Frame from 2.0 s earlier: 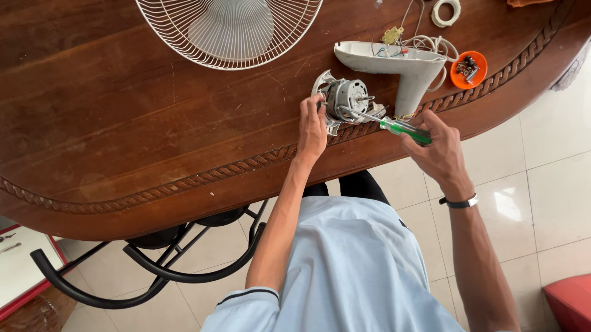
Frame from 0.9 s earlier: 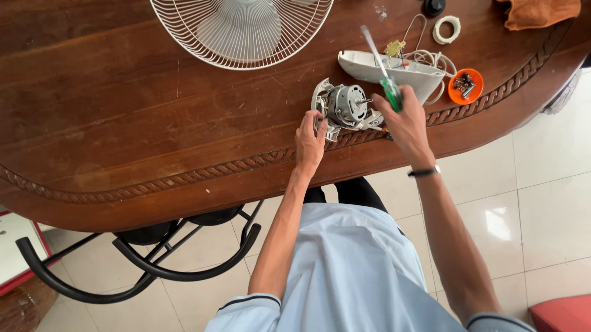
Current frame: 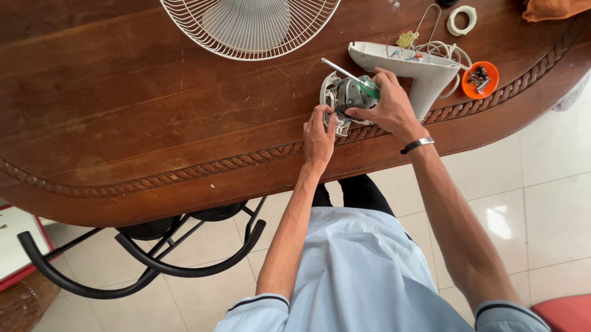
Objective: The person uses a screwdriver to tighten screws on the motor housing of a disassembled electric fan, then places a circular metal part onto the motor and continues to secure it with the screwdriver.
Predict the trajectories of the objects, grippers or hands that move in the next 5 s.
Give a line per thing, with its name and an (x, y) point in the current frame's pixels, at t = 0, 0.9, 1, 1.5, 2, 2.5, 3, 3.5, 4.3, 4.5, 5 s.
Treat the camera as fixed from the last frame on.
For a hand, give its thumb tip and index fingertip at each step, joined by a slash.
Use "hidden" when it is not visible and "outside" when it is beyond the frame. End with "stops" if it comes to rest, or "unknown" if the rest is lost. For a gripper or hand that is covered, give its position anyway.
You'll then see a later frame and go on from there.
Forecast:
green-handled screwdriver: (360, 83) (362, 94) (363, 95) (360, 97) (363, 96) (362, 90) (362, 90) (356, 94) (350, 109) stops
left hand: (336, 114)/(330, 111) (336, 116)/(331, 116) (333, 115)/(329, 117) (335, 117)/(335, 107) (334, 120)/(328, 107) (334, 124)/(327, 120) (342, 133)/(335, 123) (331, 126)/(329, 116) (335, 120)/(323, 113) (335, 122)/(323, 114) (330, 127)/(319, 117)
right hand: (347, 114)/(374, 77) (346, 122)/(367, 98) (347, 122)/(367, 99) (353, 112)/(370, 103) (353, 117)/(370, 105) (350, 122)/(364, 104) (347, 122)/(362, 102) (345, 124)/(360, 107) (358, 124)/(361, 114) (358, 125)/(360, 114) (352, 131)/(362, 120)

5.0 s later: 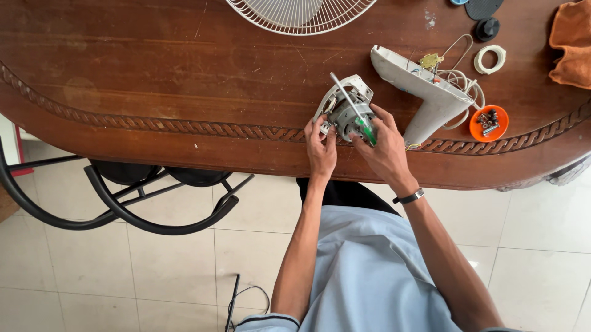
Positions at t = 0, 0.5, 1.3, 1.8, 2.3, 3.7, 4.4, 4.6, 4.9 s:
green-handled screwdriver: (360, 118) (375, 146) (368, 152) (367, 151) (374, 145) (381, 138) (396, 130) (395, 126) (398, 123)
grey fan motor with white housing: (348, 112) (351, 113) (351, 111) (351, 109) (352, 109) (355, 108) stops
left hand: (334, 128)/(326, 116) (335, 127)/(328, 115) (335, 124)/(328, 114) (336, 123)/(328, 113) (336, 123)/(329, 112) (341, 120)/(332, 111) (345, 120)/(336, 110) stops
right hand: (353, 138)/(366, 131) (384, 164)/(394, 155) (374, 169)/(380, 152) (377, 167)/(390, 150) (380, 159)/(397, 147) (401, 148)/(422, 143) (415, 141)/(433, 135) (423, 127)/(438, 130) (418, 126)/(436, 125)

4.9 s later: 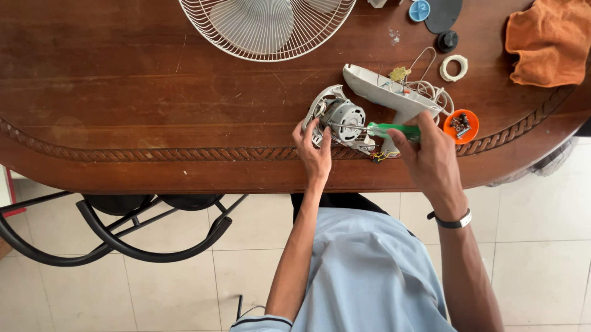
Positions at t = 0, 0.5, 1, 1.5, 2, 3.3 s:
right hand: (391, 131)/(408, 128) (398, 140)/(415, 140) (405, 125)/(422, 126) (401, 121)/(418, 122) (404, 125)/(420, 124) (400, 120)/(413, 125)

